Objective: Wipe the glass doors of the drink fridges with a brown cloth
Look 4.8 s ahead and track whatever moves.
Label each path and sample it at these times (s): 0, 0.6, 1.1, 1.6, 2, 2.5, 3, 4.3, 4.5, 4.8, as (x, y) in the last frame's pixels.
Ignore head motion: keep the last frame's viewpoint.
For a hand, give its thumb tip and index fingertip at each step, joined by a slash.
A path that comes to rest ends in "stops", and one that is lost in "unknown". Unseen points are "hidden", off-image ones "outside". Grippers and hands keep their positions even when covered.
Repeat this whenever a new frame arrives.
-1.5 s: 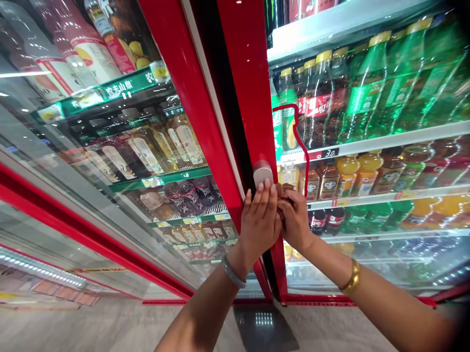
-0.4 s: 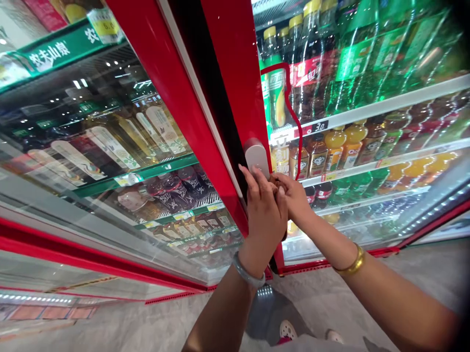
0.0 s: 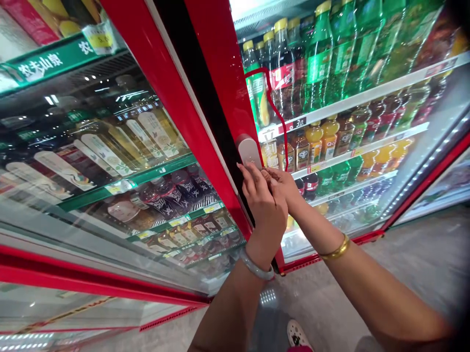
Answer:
brown cloth: (270, 179) (415, 311) hidden hidden hidden hidden hidden hidden hidden hidden
left hand: (269, 182)/(249, 161) outside/(414, 348) unknown
right hand: (259, 174)/(257, 178) (411, 290)/(403, 255) unknown

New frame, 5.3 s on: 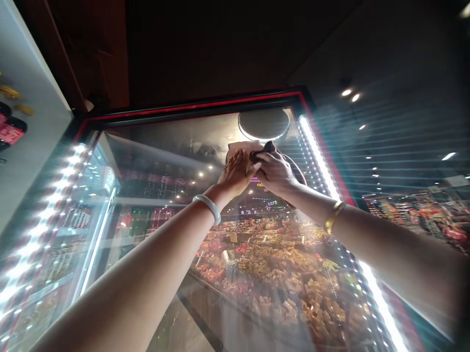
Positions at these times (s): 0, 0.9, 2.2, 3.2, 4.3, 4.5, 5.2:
brown cloth: (281, 164) (246, 177) (206, 196) (179, 229) (171, 199) (170, 201) (161, 213)
red-framed glass fridge door: (213, 249) (212, 261) (205, 255) (199, 259) (172, 265) (173, 270) (177, 250)
left hand: (260, 162)/(247, 150) (233, 177)/(223, 160) (183, 201)/(183, 182) (146, 221)/(142, 199) (146, 237)/(141, 216) (151, 237)/(145, 218) (148, 237)/(140, 219)
right hand: (259, 166)/(255, 162) (233, 172)/(231, 173) (189, 192)/(190, 191) (156, 224)/(156, 220) (142, 198)/(157, 195) (139, 198)/(157, 193) (143, 214)/(145, 212)

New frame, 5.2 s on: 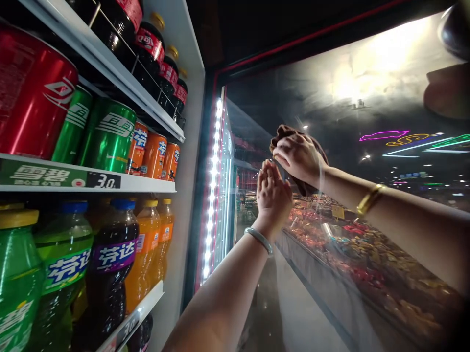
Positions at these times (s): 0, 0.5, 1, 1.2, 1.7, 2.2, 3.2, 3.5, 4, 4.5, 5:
brown cloth: (300, 154) (293, 177) (284, 203) (286, 177) (284, 205) (298, 227) (314, 265) (351, 256) (391, 278) outside outside
red-framed glass fridge door: (330, 205) (319, 204) (324, 217) (321, 222) (330, 226) (343, 239) (362, 243) (360, 246) (361, 235) (365, 232) (388, 235)
left hand: (286, 183)/(274, 163) (263, 179)/(257, 162) (240, 201)/(234, 183) (240, 210)/(235, 191) (250, 223)/(245, 202) (270, 234)/(263, 212) (283, 274)/(280, 249) (295, 273)/(287, 247) (349, 308)/(343, 271) (377, 310)/(376, 277) (419, 321)/(427, 287)
right hand: (280, 155)/(278, 155) (272, 172)/(268, 170) (263, 201)/(257, 197) (264, 181)/(261, 177) (266, 210)/(262, 203) (280, 233)/(273, 223) (293, 273)/(279, 260) (320, 258)/(316, 248) (354, 275)/(353, 265) (427, 303)/(437, 296) (462, 317)/outside

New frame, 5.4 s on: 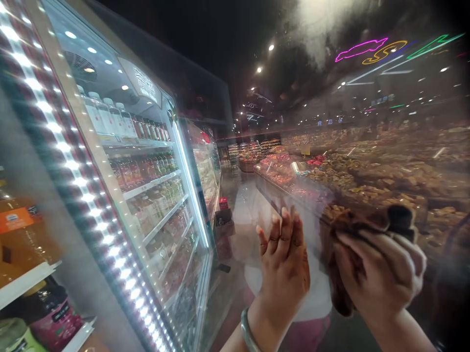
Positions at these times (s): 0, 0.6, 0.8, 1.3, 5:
brown cloth: (369, 244) (420, 231) (398, 270) (447, 278) hidden
red-framed glass fridge door: (272, 176) (282, 180) (285, 182) (298, 184) (230, 192)
left hand: (292, 248)/(296, 220) (338, 262)/(342, 226) (335, 262)/(341, 229) (373, 272)/(390, 239) (224, 291)/(216, 263)
right hand: (330, 243)/(336, 238) (366, 236)/(383, 222) (357, 263)/(363, 264) (401, 269)/(407, 268) unknown

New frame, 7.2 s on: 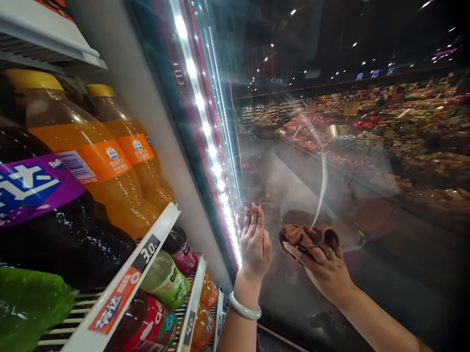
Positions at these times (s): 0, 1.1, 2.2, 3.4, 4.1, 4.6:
brown cloth: (310, 240) (345, 252) outside outside hidden hidden
red-framed glass fridge door: (330, 156) (362, 143) (395, 161) outside outside outside
left hand: (262, 232)/(261, 210) (295, 259)/(298, 245) (413, 310)/(420, 286) outside outside unknown
right hand: (300, 246)/(282, 242) (328, 264)/(314, 252) (449, 323)/(432, 308) outside unknown

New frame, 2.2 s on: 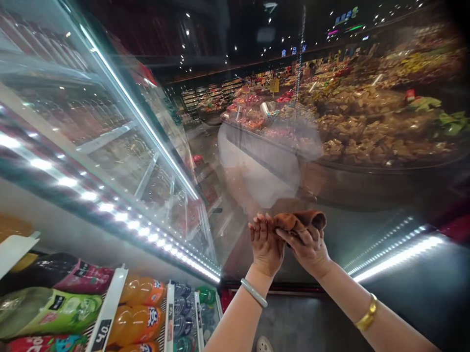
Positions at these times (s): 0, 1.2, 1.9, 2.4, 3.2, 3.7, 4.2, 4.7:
brown cloth: (300, 224) (416, 235) (441, 194) outside (382, 149) (356, 165) (325, 177) (314, 172)
red-framed glass fridge door: (253, 137) (313, 148) (304, 99) (306, 105) (274, 118) (270, 102) (298, 114) (317, 117)
left hand: (277, 235)/(268, 220) (376, 247)/(381, 225) (397, 209)/(403, 178) (415, 164)/(447, 121) (336, 168)/(353, 134) (301, 169)/(308, 142) (273, 166)/(272, 134) (266, 167)/(265, 140)
right hand: (291, 233)/(277, 230) (387, 240)/(394, 233) unknown

